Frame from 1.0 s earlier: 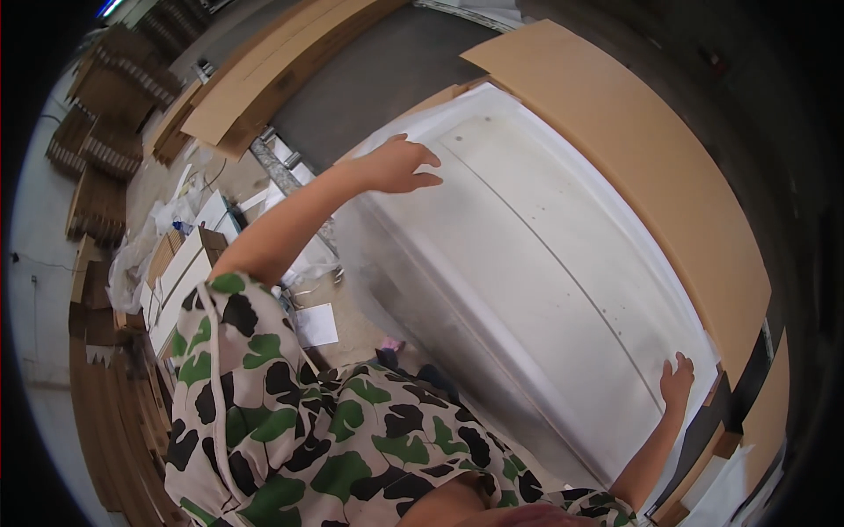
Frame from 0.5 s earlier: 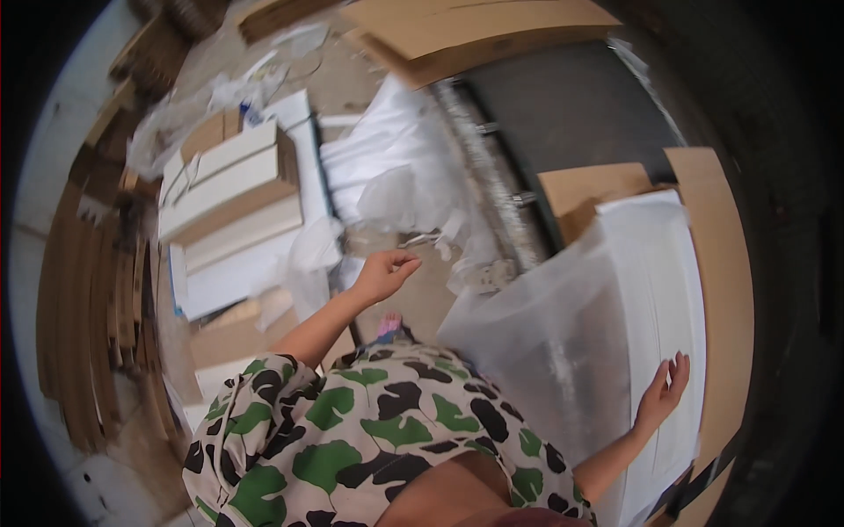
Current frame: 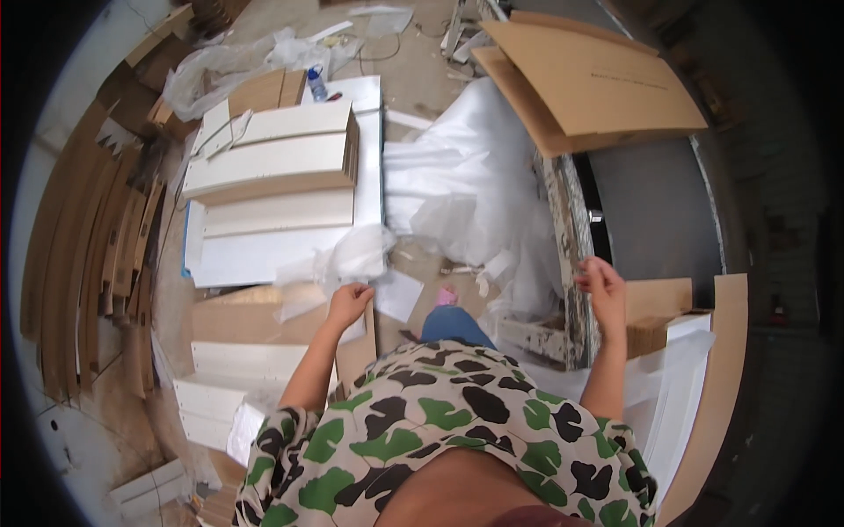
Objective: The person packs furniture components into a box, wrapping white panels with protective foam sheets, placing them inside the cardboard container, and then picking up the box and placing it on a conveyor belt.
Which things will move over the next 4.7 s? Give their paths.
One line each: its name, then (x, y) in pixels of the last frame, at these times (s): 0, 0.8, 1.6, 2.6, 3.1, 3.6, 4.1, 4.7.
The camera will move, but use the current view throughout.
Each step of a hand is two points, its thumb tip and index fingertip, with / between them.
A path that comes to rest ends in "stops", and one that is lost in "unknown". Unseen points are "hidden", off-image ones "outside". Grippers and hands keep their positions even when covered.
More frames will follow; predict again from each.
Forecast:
foam-lined brown cardboard box: (587, 86) (586, 97) (599, 120) (615, 136) (617, 109) (597, 102) (597, 102) hidden
left hand: (372, 292)/(369, 291) (521, 34)/(516, 25) (573, 107)/(566, 110) (571, 102)/(583, 107) (579, 105)/(561, 89) (484, 191)/(474, 194) (363, 366)/(364, 375) (354, 312)/(360, 316)
right hand: (592, 265)/(586, 259) (557, 143)/(539, 138) (657, 232)/(650, 229) (720, 213)/(734, 219) (586, 92)/(592, 96) (591, 109)/(587, 110) (432, 157)/(421, 147) (330, 301)/(320, 299)

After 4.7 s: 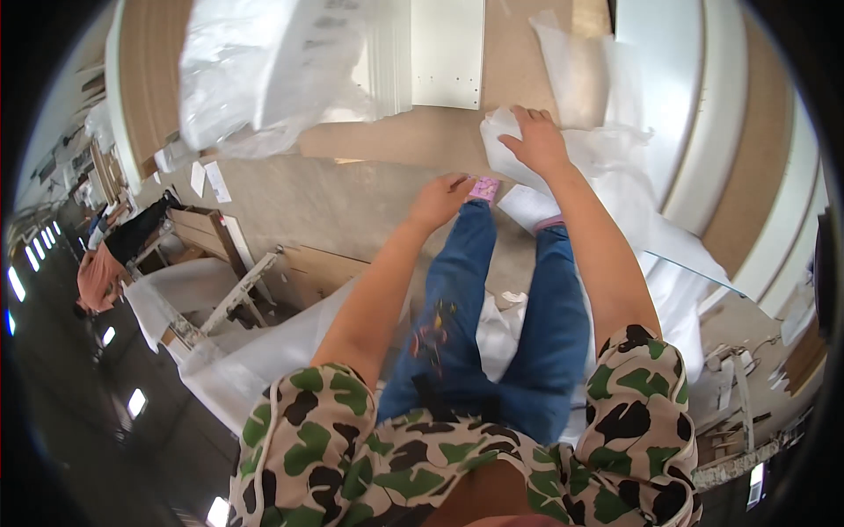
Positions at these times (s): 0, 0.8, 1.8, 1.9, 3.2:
white panel with drilled holes: (446, 50) (477, 75) (708, 203) (705, 203) (721, 280)
left hand: (473, 187)/(466, 186) (441, 70)/(424, 77) (682, 126)/(666, 122) (685, 132)/(670, 127) (679, 156)/(659, 153)
right hand: (506, 136)/(514, 111) (495, 89)/(506, 88) (685, 219)/(692, 219) (684, 216)/(695, 216) (632, 365)/(618, 354)

